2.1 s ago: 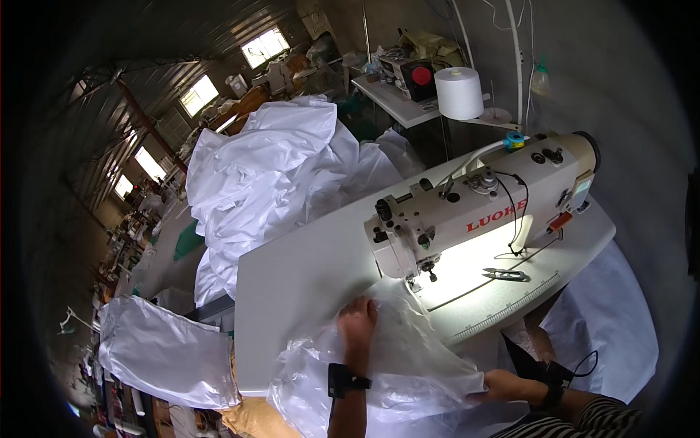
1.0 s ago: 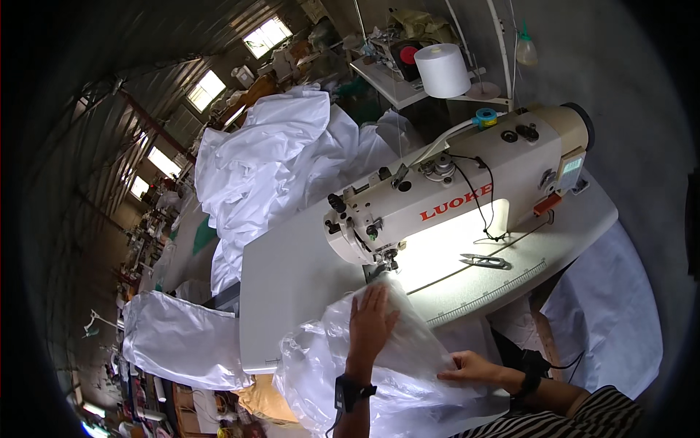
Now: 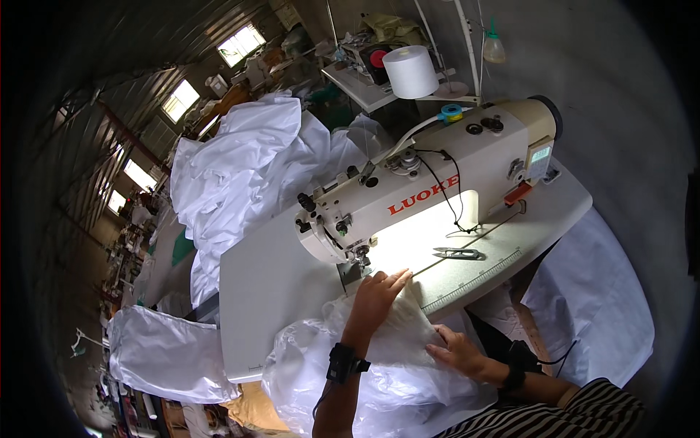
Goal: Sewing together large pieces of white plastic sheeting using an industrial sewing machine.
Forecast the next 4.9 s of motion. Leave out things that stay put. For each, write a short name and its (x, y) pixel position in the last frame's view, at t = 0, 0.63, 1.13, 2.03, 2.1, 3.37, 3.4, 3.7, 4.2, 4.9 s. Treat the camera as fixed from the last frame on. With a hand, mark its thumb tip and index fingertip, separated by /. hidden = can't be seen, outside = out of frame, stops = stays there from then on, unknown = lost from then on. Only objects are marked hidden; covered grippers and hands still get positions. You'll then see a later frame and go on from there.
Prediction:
white plastic sheet with clear film layer: (372, 372) (352, 364) (357, 366) (348, 363) (346, 362) (349, 345) (349, 348) (346, 355) (347, 362) (342, 350)
left hand: (392, 291)/(409, 274) (403, 310)/(393, 289) (379, 302)/(369, 279) (378, 293)/(367, 272) (378, 293)/(367, 271) (339, 303)/(328, 282) (337, 304)/(326, 282) (370, 339)/(359, 323) (433, 376)/(429, 376) (319, 314)/(302, 300)
right hand: (430, 346)/(430, 326) (437, 353)/(421, 329) (406, 339)/(394, 319) (404, 330)/(393, 311) (402, 329)/(392, 309) (417, 375)/(419, 370) (421, 383)/(423, 383) (437, 388)/(441, 387) (432, 369)/(427, 356) (400, 341)/(389, 319)

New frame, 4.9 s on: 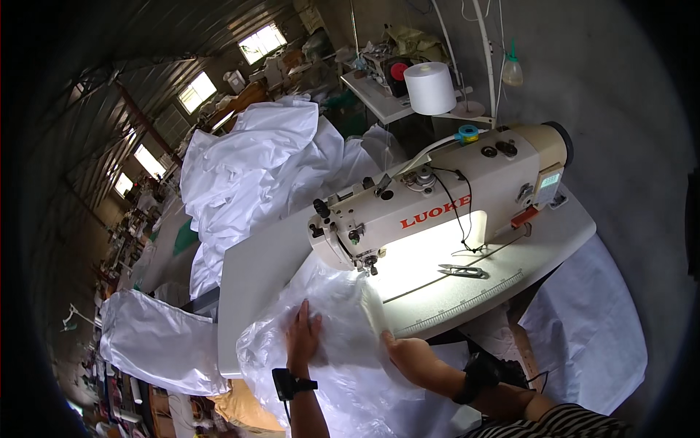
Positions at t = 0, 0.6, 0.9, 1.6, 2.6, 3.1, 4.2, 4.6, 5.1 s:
white plastic sheet with clear film layer: (339, 356) (326, 344) (327, 340) (337, 350) (338, 350) (321, 339) (323, 353) (316, 348) (320, 330)
left hand: (319, 319)/(304, 303) (314, 297)/(301, 285) (305, 297)/(299, 294) (296, 380)/(293, 378) (309, 383)/(301, 378) (229, 325)/(225, 319) (420, 401)/(416, 400) (401, 399)/(397, 393) (319, 320)/(306, 304)
right hand: (398, 352)/(389, 329) (397, 342)/(391, 322) (382, 324)/(381, 301) (432, 401)/(426, 396) (428, 401)/(421, 398) (434, 408)/(429, 404) (434, 392)/(431, 386) (424, 379)/(415, 355) (390, 339)/(382, 314)

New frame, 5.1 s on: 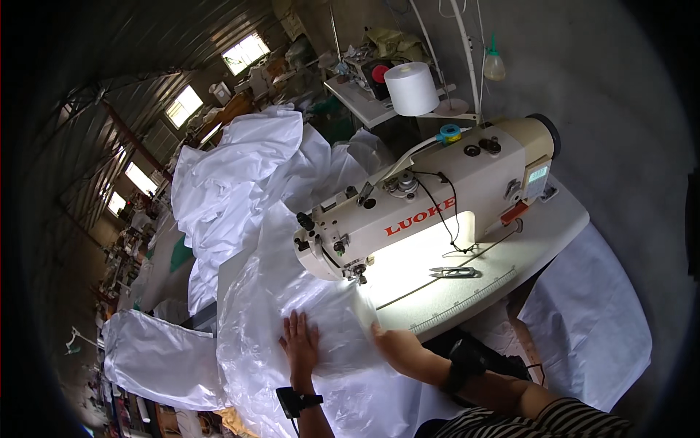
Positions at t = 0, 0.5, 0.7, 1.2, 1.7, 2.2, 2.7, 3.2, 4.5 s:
white plastic sheet with clear film layer: (317, 339) (313, 347) (321, 352) (319, 348) (310, 346) (311, 345) (304, 337) (302, 349) (295, 339)
left hand: (315, 330)/(302, 315) (305, 325)/(293, 309) (310, 349)/(298, 334) (368, 387)/(359, 379) (454, 407)/(454, 404) (309, 330)/(294, 317) (292, 311)/(278, 297) (384, 370)/(369, 358) (258, 386)/(262, 375)
right hand: (386, 344)/(377, 320) (392, 360)/(395, 323) (422, 402)/(418, 392) (437, 376)/(435, 373) (420, 366)/(419, 343) (396, 351)/(386, 328) (398, 342)/(400, 323) (437, 378)/(437, 382) (386, 333)/(379, 312)

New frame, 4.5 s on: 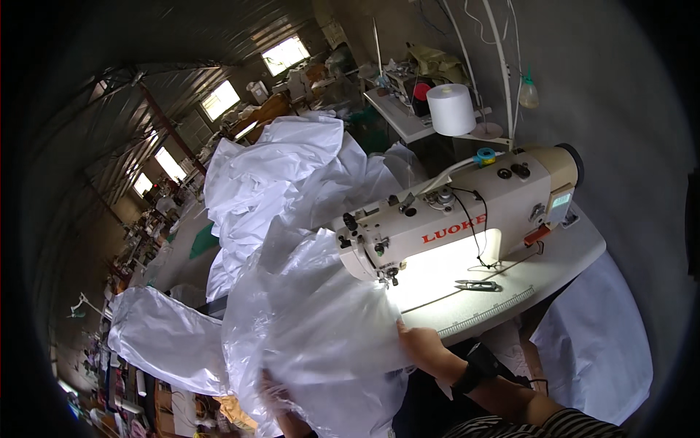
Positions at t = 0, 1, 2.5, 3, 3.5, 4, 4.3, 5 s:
white plastic sheet with clear film layer: (317, 334) (300, 332) (312, 333) (309, 331) (306, 328) stops
left hand: (271, 375)/(276, 365) (349, 410)/(337, 394) (403, 348)/(402, 340) (387, 307)/(384, 305) (392, 317)/(394, 310) (399, 311)/(395, 306) (403, 320)/(400, 312) (384, 323)/(385, 307)
right hand: (406, 338)/(401, 317) (422, 341)/(422, 336) (422, 339)/(419, 325) (429, 342)/(424, 324) (411, 326)/(414, 315) (414, 327)/(414, 320) (415, 329)/(416, 327) (401, 344)/(405, 330)

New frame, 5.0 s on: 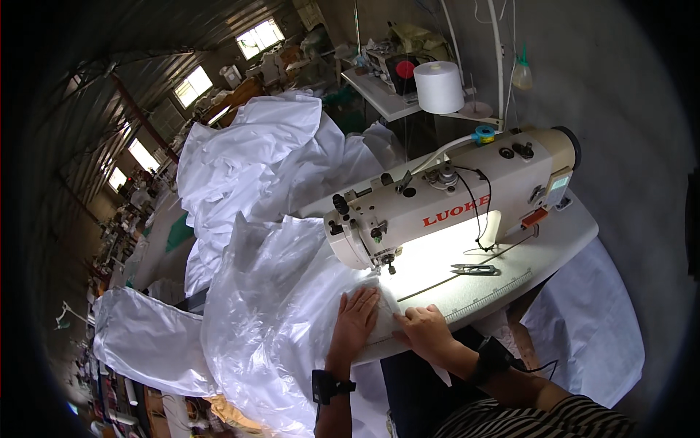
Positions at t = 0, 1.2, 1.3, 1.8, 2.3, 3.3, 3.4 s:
white plastic sheet with clear film layer: (290, 323) (271, 322) (270, 321) (257, 332) (261, 337) (265, 352) (261, 353)
metal thread snips: (476, 269) (475, 265) (473, 267) (405, 297) (383, 298) (429, 290) (429, 290)
left hand: (376, 313)/(376, 296) (341, 264)/(338, 250) (334, 268)/(330, 253) (314, 299)/(306, 288) (315, 315)/(307, 310) (343, 344)/(338, 334) (343, 349)/(339, 337)
right hand: (397, 334)/(400, 319) (477, 267)/(483, 266) (472, 272)/(479, 266) (407, 305)/(408, 294) (387, 304)/(388, 292) (363, 352)/(344, 338) (358, 355)/(342, 344)

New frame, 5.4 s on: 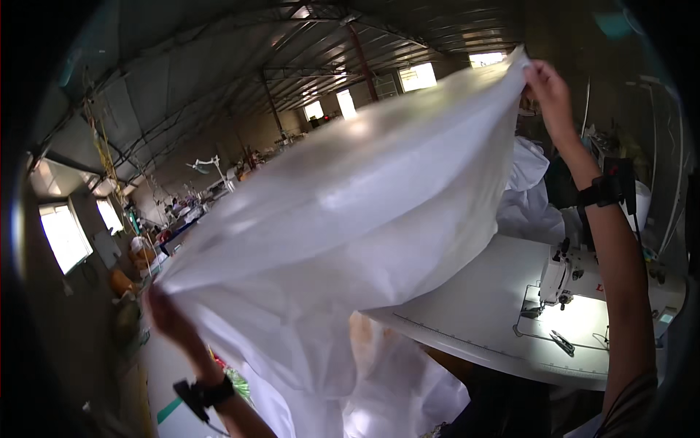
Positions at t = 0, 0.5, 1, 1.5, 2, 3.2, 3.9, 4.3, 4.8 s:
white plastic sheet with clear film layer: (350, 224) (423, 304) (444, 320) (436, 325) (440, 328) (437, 314) (481, 320) stops
left hand: (168, 301)/(164, 293) (402, 426)/(421, 417) outside/(492, 437) (494, 361)/(498, 347) (496, 363)/(505, 346) (519, 295)/(524, 277) (520, 339)/(526, 335) (568, 413)/(574, 411) (572, 432)/(569, 430)
right hand: (526, 76)/(521, 77) (539, 197)/(541, 173) (491, 401)/(499, 390) (501, 404)/(494, 406) (492, 402)/(487, 406) (496, 413)/(494, 414) (549, 434)/(560, 429) outside unknown

